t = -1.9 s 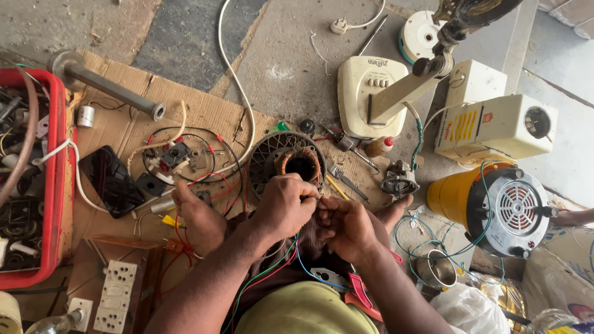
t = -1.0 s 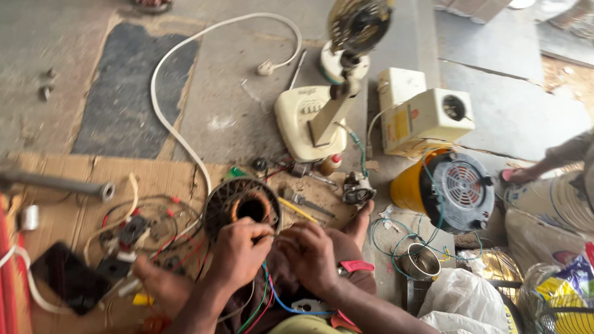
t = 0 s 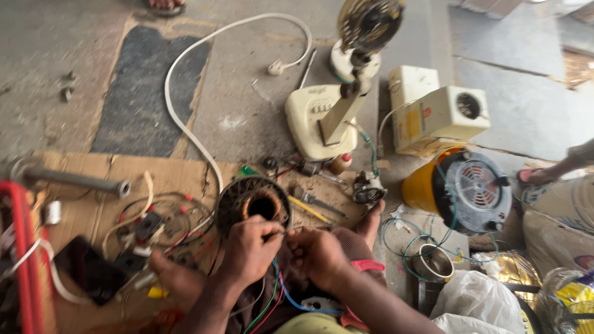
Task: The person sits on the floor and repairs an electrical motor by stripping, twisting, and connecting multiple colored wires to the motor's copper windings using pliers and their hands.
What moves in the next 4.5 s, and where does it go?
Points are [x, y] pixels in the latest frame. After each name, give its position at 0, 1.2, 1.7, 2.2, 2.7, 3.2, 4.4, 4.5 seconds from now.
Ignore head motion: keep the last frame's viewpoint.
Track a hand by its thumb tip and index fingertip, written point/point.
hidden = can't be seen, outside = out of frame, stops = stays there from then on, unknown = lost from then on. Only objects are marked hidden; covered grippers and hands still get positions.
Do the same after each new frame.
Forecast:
red-handled wire cutter: [362, 267] [362, 267] [362, 267] [362, 267] [343, 289] [368, 257] [314, 245] [313, 246]
left hand: [280, 234]/[281, 229] [278, 234]/[281, 228] [279, 235]/[281, 231] [280, 236]/[282, 230] [279, 232]/[279, 229] [278, 227]/[281, 232] [288, 228]/[294, 225] [289, 227]/[293, 225]
right hand: [295, 240]/[293, 237] [291, 243]/[293, 229] [298, 239]/[292, 233] [295, 241]/[296, 234] [344, 268]/[345, 252] [372, 270]/[374, 264] [307, 268]/[307, 236] [305, 269]/[305, 237]

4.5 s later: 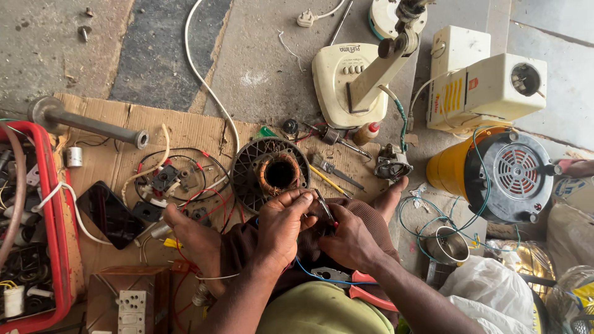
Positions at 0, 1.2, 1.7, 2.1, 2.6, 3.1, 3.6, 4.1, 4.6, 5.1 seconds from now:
red-handled wire cutter: [331, 217] [368, 226] [363, 273] stops
left hand: [308, 196]/[312, 194] [309, 200]/[314, 197] [303, 207]/[308, 208] [298, 203]/[303, 206] [297, 201]/[299, 199] [298, 202]/[299, 201] [299, 203]/[300, 203] [300, 218]/[297, 209] [299, 220]/[298, 212] [298, 230]/[297, 224]
right hand: [320, 239]/[323, 207] [351, 244]/[373, 205] [327, 215]/[326, 199] [309, 203]/[307, 193] [309, 191]/[314, 199] [326, 178]/[326, 202] [315, 207]/[313, 194] [316, 192]/[311, 194] [318, 189]/[305, 195] [313, 196]/[306, 199]

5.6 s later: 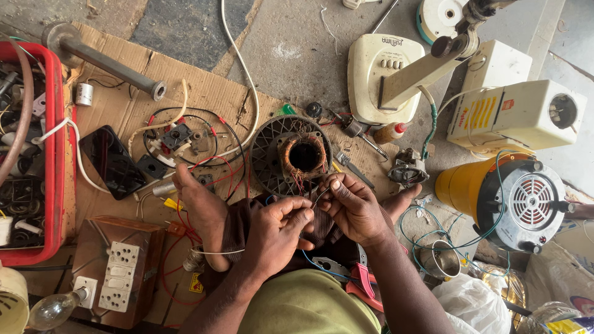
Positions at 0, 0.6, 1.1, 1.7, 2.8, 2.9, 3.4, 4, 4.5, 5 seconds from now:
thin black wire: [317, 195] [318, 199] [320, 196] [326, 190] [348, 186] [349, 186] [351, 180] [351, 177] [348, 175] [347, 173]
left hand: [310, 216]/[313, 208] [310, 216]/[315, 211] [316, 214]/[313, 201] [325, 200]/[322, 193] [342, 180]/[349, 168] [344, 182]/[356, 170] [344, 183]/[352, 177] [339, 182]/[348, 179] [337, 185]/[343, 183] [336, 185]/[342, 183]
right hand: [339, 182]/[329, 184] [339, 184]/[331, 186] [338, 185]/[329, 186] [338, 183]/[329, 183] [350, 201]/[343, 193] [351, 203]/[345, 194] [354, 198]/[352, 191] [354, 196]/[348, 190] stops

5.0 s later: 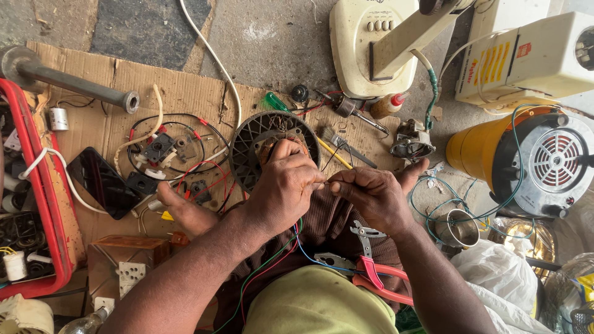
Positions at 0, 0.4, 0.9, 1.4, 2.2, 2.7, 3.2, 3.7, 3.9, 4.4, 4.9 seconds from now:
thin black wire: [329, 167] [331, 167] [343, 193] [326, 205] [324, 203] [321, 203] [304, 209] [293, 214] [291, 212] [288, 208] [287, 205]
left hand: [317, 183]/[322, 181] [319, 184]/[325, 181] [315, 203]/[318, 196] [321, 197]/[328, 197] [316, 193]/[323, 191] [315, 190]/[322, 188] [305, 204]/[307, 195] [282, 214]/[288, 211] [283, 213]/[288, 211] [278, 210]/[284, 210] [277, 209]/[282, 207]
right hand: [335, 189]/[332, 185] [335, 189]/[330, 186] [337, 218]/[329, 216] [335, 212]/[336, 219] [327, 208]/[334, 223] [326, 204]/[337, 223] [305, 241]/[298, 229] [304, 200]/[293, 200] [299, 192]/[291, 200] [298, 190]/[289, 195] [301, 185]/[293, 191]

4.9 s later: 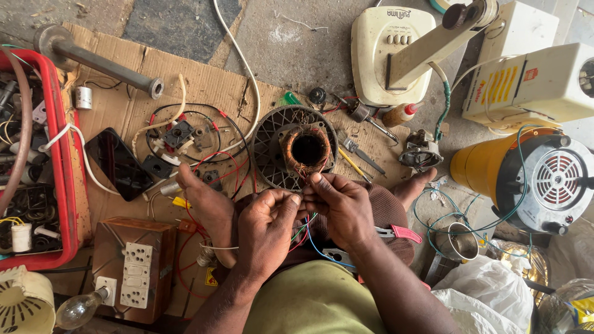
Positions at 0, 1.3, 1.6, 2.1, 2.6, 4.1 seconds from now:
thin black wire: [303, 195] [301, 191] [301, 192] [300, 191] [294, 215] [300, 269]
thin white lead wire: [221, 248] [221, 248] [221, 248] [221, 248] [221, 248] [263, 247]
left hand: [295, 197]/[299, 197] [291, 195]/[297, 196] [291, 195]/[297, 196] [290, 192]/[295, 193] [285, 184]/[286, 184] [258, 173]/[257, 162]
right hand: [318, 177]/[310, 182] [318, 175]/[309, 179] [318, 174]/[309, 178] [322, 172]/[312, 178] [319, 174]/[320, 161] [314, 304]/[285, 254]

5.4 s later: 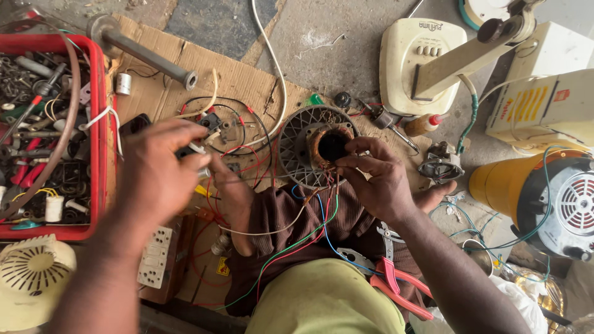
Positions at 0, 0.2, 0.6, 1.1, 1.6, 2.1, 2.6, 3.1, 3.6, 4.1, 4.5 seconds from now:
thin white lead wire: [267, 233] [267, 233] [260, 219] [250, 200] [256, 191] [242, 191] [248, 192] [254, 189] [254, 190] [249, 190] [247, 193]
left hand: [208, 154]/[204, 131] [300, 199]/[294, 185] [305, 204]/[308, 194] [322, 184]/[328, 174] [325, 169]/[330, 156] [312, 180]/[310, 171] [322, 193]/[323, 186] [328, 174]/[329, 165] [332, 172]/[326, 166] [324, 175]/[320, 167] [324, 186]/[324, 181]

